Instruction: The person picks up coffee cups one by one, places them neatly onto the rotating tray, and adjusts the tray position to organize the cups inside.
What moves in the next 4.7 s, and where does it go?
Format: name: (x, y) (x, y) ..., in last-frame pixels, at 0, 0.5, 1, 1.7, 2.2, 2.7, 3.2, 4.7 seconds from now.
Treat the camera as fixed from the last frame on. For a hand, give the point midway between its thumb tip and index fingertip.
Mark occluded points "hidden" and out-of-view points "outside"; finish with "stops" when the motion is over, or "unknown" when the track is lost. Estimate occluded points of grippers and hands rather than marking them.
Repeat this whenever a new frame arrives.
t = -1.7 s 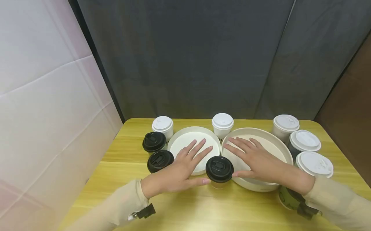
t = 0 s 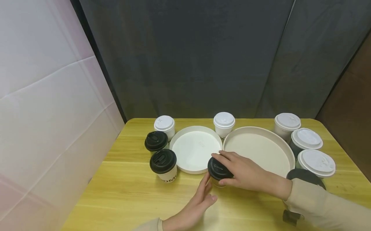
brown paper cup with black lid: (220, 171) (220, 171) (219, 168) (213, 157) (204, 151) (202, 151) (201, 153) (199, 156)
left hand: (204, 179) (205, 180) (204, 177) (197, 166) (190, 158) (189, 157) (189, 159) (188, 161)
right hand: (207, 167) (207, 167) (206, 165) (199, 152) (191, 147) (189, 147) (189, 149) (188, 151)

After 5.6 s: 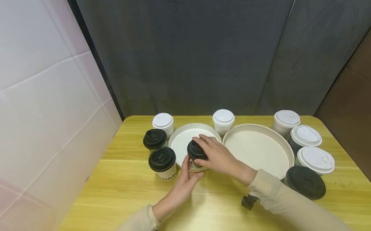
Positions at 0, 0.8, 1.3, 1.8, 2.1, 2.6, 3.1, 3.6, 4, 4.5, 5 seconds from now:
left hand: (187, 161) (185, 168) (170, 160) (150, 153) (143, 151) (135, 152) (141, 158) (146, 160) (145, 159) (148, 155) (151, 151)
right hand: (186, 149) (185, 150) (184, 150) (174, 149) (163, 151) (152, 157) (149, 161) (150, 160) (150, 160) (150, 156) (152, 152)

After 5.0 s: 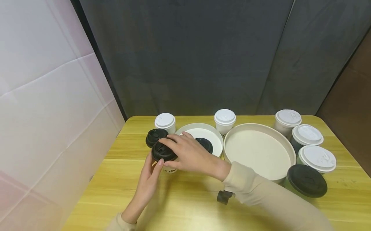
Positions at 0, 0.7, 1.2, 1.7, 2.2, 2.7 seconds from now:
white lettered cup with black lid: (166, 156) (170, 146) (174, 141) (176, 139) stops
left hand: (153, 150) (154, 144) (157, 145) (161, 144) (163, 144) (164, 145)
right hand: (155, 152) (159, 141) (163, 136) (164, 134) (165, 130) (166, 129)

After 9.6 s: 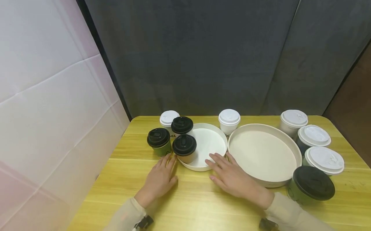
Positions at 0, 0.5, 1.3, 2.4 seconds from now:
left hand: (168, 164) (167, 161) (156, 145) (157, 135)
right hand: (200, 167) (198, 168) (182, 147) (162, 131)

